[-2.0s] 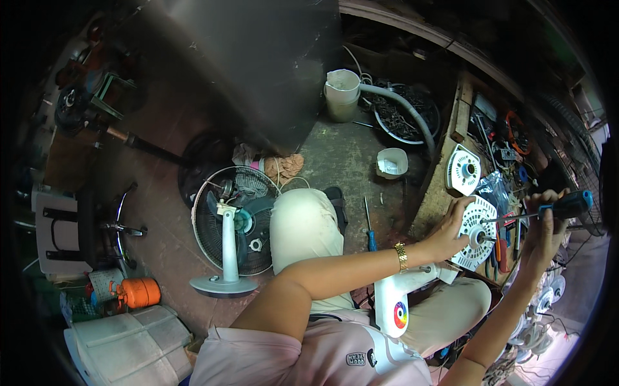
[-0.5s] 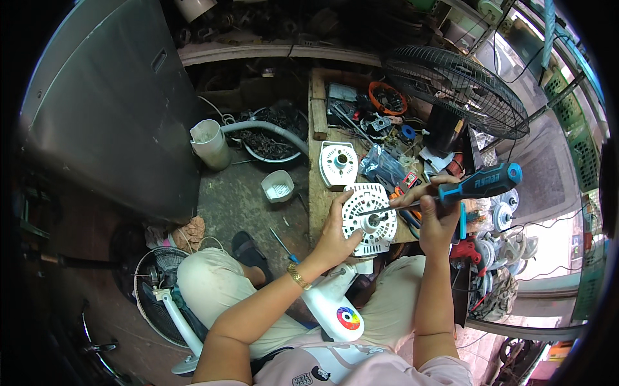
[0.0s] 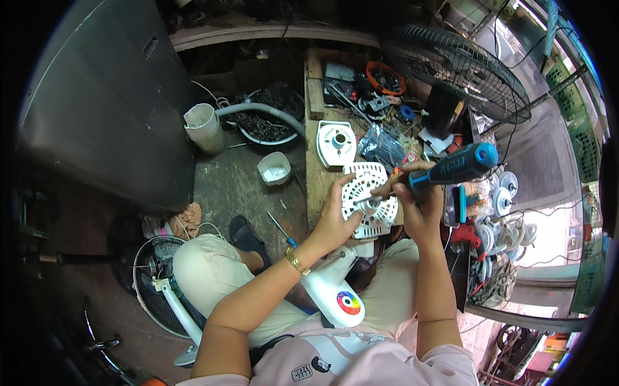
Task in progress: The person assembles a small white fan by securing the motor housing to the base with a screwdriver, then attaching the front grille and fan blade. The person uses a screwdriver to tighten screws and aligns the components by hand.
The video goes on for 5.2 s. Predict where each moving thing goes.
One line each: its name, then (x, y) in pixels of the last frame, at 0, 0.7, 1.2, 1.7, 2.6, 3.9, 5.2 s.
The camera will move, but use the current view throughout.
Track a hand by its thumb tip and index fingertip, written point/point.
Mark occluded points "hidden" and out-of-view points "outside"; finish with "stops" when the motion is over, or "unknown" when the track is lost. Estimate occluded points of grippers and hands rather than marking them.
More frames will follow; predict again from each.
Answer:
large blue and black screwdriver: (430, 177) (423, 177) (421, 179) (420, 182) (412, 193) (412, 203) (411, 202)
left hand: (357, 212)/(352, 176) (342, 198)/(342, 168) (362, 204)/(360, 182) (367, 203)/(367, 199) (376, 211)/(364, 183) (374, 214)/(361, 185) (371, 216)/(358, 186)
right hand: (393, 186)/(403, 168) (388, 190)/(389, 183) (394, 193)/(387, 191) (391, 196)/(385, 189) (492, 186)/(474, 158) (488, 222)/(487, 182) (477, 229)/(484, 183)

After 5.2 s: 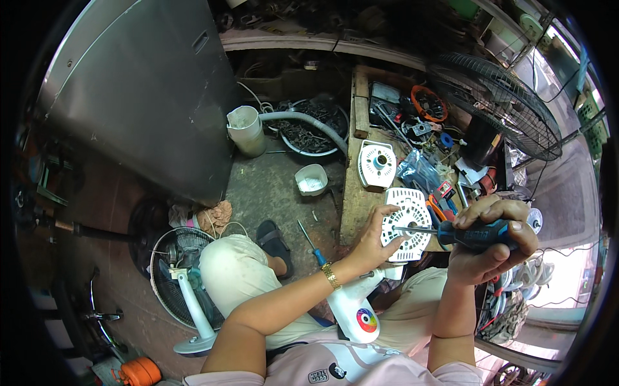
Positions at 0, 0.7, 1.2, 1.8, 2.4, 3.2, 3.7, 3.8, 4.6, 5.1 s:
large blue and black screwdriver: (451, 233) (453, 222) (457, 218) (456, 215) (504, 232) (490, 241) (482, 236) (483, 237) (491, 243) (493, 244)
left hand: (403, 240)/(396, 209) (401, 238)/(393, 208) (412, 238)/(404, 207) (405, 237)/(395, 206) (389, 239)/(392, 207) (387, 238)/(391, 206) (388, 238)/(391, 206) (388, 238)/(391, 207) (397, 251)/(394, 232) (399, 244)/(392, 240)
right hand: (504, 264)/(515, 222) (458, 241)/(493, 198) (472, 214)/(524, 176) (467, 221)/(532, 186) (543, 246)/(572, 230) (513, 249)/(550, 222) (504, 237)/(541, 211) (504, 242)/(542, 215) (522, 252)/(562, 226) (535, 254)/(561, 228)

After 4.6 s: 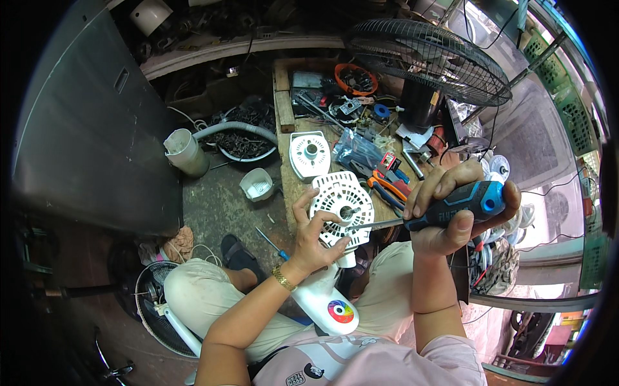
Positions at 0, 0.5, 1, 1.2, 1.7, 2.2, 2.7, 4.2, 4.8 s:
large blue and black screwdriver: (426, 219) (430, 219) (433, 219) (432, 220) (440, 211) (417, 216) (386, 212) (397, 219) (397, 220)
left hand: (346, 238)/(336, 220) (346, 230)/(338, 229) (342, 228)/(336, 229) (341, 228)/(337, 228) (350, 235)/(341, 218) (338, 236)/(338, 214) (338, 236)/(337, 213) (355, 233)/(355, 222) (356, 233)/(354, 224)
right hand: (468, 223)/(522, 178) (486, 223)/(522, 180) (495, 229)/(527, 186) (495, 230)/(523, 185) (499, 198)/(530, 165) (444, 210)/(498, 169) (409, 223)/(442, 182) (378, 224)/(372, 216) (372, 234)/(372, 213)

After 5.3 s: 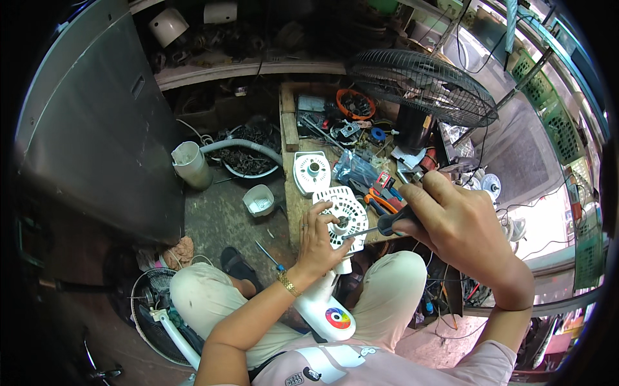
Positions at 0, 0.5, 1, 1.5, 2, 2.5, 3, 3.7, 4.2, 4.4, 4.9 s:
large blue and black screwdriver: (389, 225) (378, 223) (399, 184) (383, 181) (364, 188) (359, 176) (357, 182) (356, 165) (402, 192) (400, 191) (382, 188)
left hand: (350, 239)/(335, 221) (351, 240)/(332, 211) (350, 239)/(328, 206) unknown
right hand: (414, 229)/(409, 201) (395, 227)/(385, 196) (420, 179)/(443, 152) (399, 175)/(417, 150) (388, 184)/(385, 159) (372, 154)/(369, 142) (376, 160)/(362, 135) (368, 163)/(368, 129) (418, 189)/(436, 166) (418, 189)/(434, 166) (408, 192)/(397, 162)

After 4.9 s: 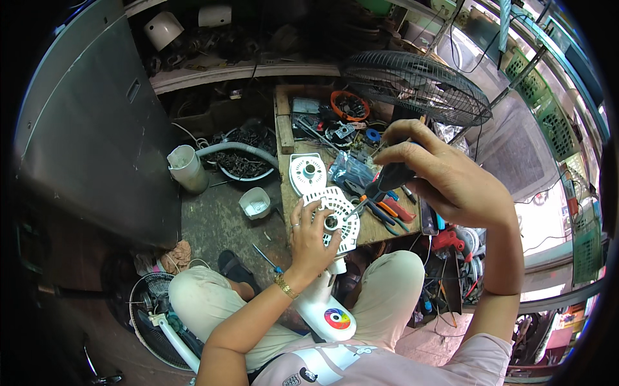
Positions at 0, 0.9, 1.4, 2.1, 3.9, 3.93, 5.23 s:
small white fan body with motor and base: (336, 266) (334, 266) (322, 266) (311, 279) (357, 272) (356, 272) (317, 241)
large blue and black screwdriver: (379, 187) (378, 194) (417, 143) (393, 176) (394, 188) stops
white cup-shaped motor cover: (186, 168) (186, 168) (186, 168) (186, 168) (189, 170) (188, 168) (256, 160)
left hand: (336, 232)/(330, 214) (336, 231)/(329, 215) (330, 226)/(314, 217) (305, 232)/(291, 226) (186, 174)/(187, 171) (186, 172)/(186, 170) (248, 188)/(251, 178)
right hand: (405, 190)/(393, 161) (388, 191)/(381, 159) (447, 140)/(443, 124) (399, 194)/(404, 179) (351, 292)/(358, 273) (350, 293)/(356, 275) (305, 253)/(331, 234)

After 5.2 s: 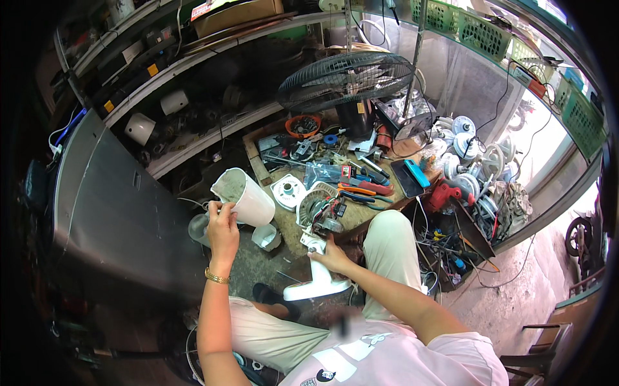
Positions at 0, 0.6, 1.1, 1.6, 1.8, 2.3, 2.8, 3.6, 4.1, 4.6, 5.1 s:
white cup-shaped motor cover: (244, 198) (242, 186) (262, 165) (272, 162) (253, 189) (256, 195) (200, 185) (205, 191) (203, 196) (208, 191) (214, 186)
yellow-handled brush: hidden hidden hidden hidden hidden hidden hidden (345, 171) (213, 180) (212, 171) (226, 151)
left hand: (234, 214)/(233, 206) (228, 210)/(227, 202) (254, 203)/(261, 193) (221, 181)/(244, 176) (223, 191)/(251, 174) (223, 193)/(242, 179) (210, 190)/(184, 176) (178, 206)/(196, 192) (180, 211)/(199, 194) (187, 204)/(207, 189) (187, 204)/(206, 189)
right hand: (308, 255)/(328, 233) (309, 258)/(323, 239) (306, 202)/(321, 173) (285, 173)/(287, 158) (271, 191)/(270, 172) (395, 195)/(389, 194) (408, 285)/(409, 277) (364, 192)/(357, 177) (227, 180)/(223, 178) (229, 169)/(226, 166) (237, 159)/(238, 154)

